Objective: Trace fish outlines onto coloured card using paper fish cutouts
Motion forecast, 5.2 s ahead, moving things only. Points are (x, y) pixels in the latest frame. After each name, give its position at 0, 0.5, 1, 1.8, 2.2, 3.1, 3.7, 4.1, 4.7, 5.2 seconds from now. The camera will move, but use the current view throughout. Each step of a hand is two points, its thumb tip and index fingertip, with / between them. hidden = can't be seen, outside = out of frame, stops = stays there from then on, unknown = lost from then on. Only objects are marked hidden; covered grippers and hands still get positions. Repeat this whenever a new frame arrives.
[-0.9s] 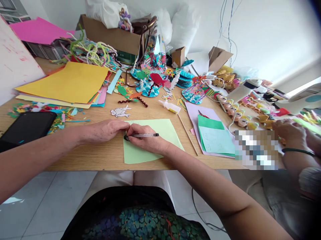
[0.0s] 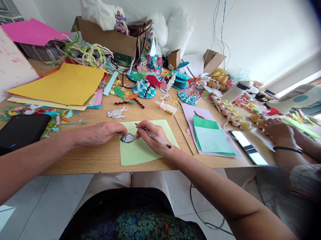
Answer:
clear pen with black cap: (153, 137) (145, 138) (145, 139) (140, 125) (139, 126) (140, 125) (142, 125) (142, 126) (142, 124) (144, 124)
left hand: (120, 131)/(126, 138) (123, 146)/(132, 148) (130, 151)/(133, 144) stops
right hand: (140, 131)/(137, 129) (133, 132)/(130, 131) (132, 133)/(129, 132) (128, 134)/(126, 134) (128, 135)/(126, 135) (130, 133)/(128, 133) (133, 132)/(131, 132) (131, 133)/(129, 132) (132, 132)/(131, 132) (134, 131)/(133, 131)

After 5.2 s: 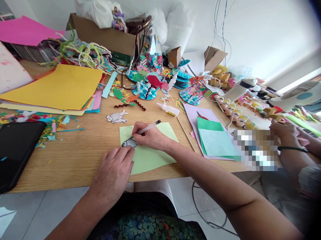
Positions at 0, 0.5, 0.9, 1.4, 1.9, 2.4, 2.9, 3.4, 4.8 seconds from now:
clear pen with black cap: (146, 129) (139, 131) (138, 132) (142, 128) (145, 128) (148, 129) (150, 132) (160, 156) (162, 143)
blue-grey paper fish cutout: (129, 143) (125, 145) (125, 145) (129, 143) (129, 143) (130, 143) (130, 143) (132, 145) (130, 151)
left hand: (130, 159)/(134, 150) (130, 160)/(134, 149) (130, 159)/(134, 149) (130, 159)/(134, 149) (130, 159)/(134, 149) (131, 159)/(134, 150) (130, 159)/(135, 150) (129, 157)/(134, 152) (123, 153)/(130, 150)
right hand: (136, 137)/(135, 137) (128, 142)/(127, 142) (128, 142)/(127, 142) (132, 138)/(131, 138) (135, 136)/(134, 136) (138, 137)/(138, 137) (140, 139)/(139, 139) (151, 148)/(146, 143) (151, 142)/(146, 140)

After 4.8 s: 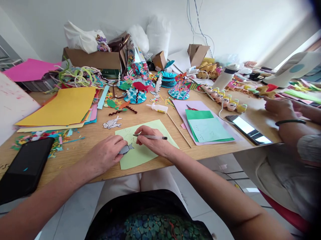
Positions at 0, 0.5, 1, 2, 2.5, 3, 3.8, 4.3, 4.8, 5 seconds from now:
clear pen with black cap: (150, 137) (144, 133) (143, 133) (143, 134) (144, 134) (145, 134) (145, 133) (160, 135) (160, 147) (161, 146)
left hand: (120, 152)/(125, 149) (121, 155)/(127, 152) (123, 161)/(129, 158) (123, 162)/(130, 158) (124, 162)/(130, 158) (123, 163)/(130, 159) (123, 163)/(130, 158) (123, 163)/(130, 158) (117, 158)/(122, 150) (119, 155)/(120, 147)
right hand: (140, 138)/(136, 137) (135, 138)/(133, 138) (134, 139)/(133, 139) (133, 139)/(133, 140) (135, 140)/(133, 140) (135, 140)/(134, 140) (136, 139)/(135, 139) (144, 136)/(143, 137) (148, 144)/(147, 145) (148, 144)/(147, 144)

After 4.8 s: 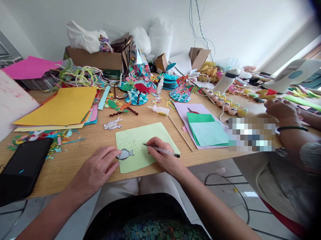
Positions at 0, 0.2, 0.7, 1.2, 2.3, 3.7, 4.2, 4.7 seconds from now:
blue-grey paper fish cutout: (124, 154) (123, 154) (124, 155) (124, 155) (109, 123) stops
left hand: (118, 161)/(123, 153) (119, 158)/(120, 150) (121, 157)/(120, 154) (121, 158)/(124, 153) (109, 122)/(110, 120) (120, 127)/(127, 121) (112, 118)/(119, 115) (114, 121)/(120, 117)
right hand: (150, 147)/(148, 148) (150, 147)/(148, 147) (150, 147)/(148, 149) (150, 147)/(148, 148) (149, 149)/(148, 150) (158, 98)/(158, 96) unknown

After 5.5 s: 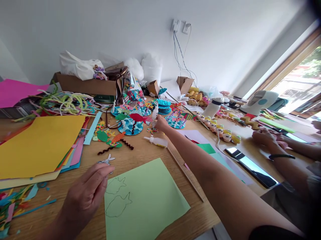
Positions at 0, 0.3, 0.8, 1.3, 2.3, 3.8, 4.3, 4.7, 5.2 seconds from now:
clear pen with black cap: hidden (160, 122) (153, 198) (146, 231) (138, 239) (158, 223) outside stops
pale pink paper fish cutout: hidden (157, 115) (135, 197) (120, 231) (121, 234) (126, 230) (126, 232) (122, 231) (122, 234)
left hand: (106, 177)/(115, 169) (107, 175)/(116, 170) (130, 199)/(131, 184) outside/(111, 233) outside outside outside outside outside
right hand: (154, 126)/(156, 120) (162, 117)/(161, 113) (139, 197)/(138, 181) (131, 231)/(135, 214) (137, 219)/(132, 210) (147, 209)/(145, 208) (135, 229)/(127, 229) stops

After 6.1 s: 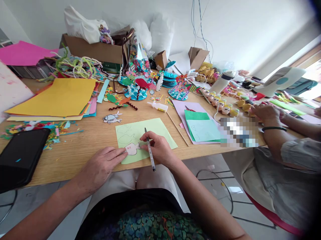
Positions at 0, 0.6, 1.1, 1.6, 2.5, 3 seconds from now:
clear pen with black cap: (150, 150) (145, 153) (156, 143) (154, 145) (147, 143) (144, 143)
left hand: (115, 159)/(129, 154) (115, 158)/(129, 154) (118, 149)/(130, 151) (121, 146)/(130, 152) stops
right hand: (141, 147)/(141, 142) (140, 149)/(138, 146) (142, 142)/(138, 141) (142, 152)/(140, 152) (139, 154)/(135, 155) (135, 154)/(131, 155)

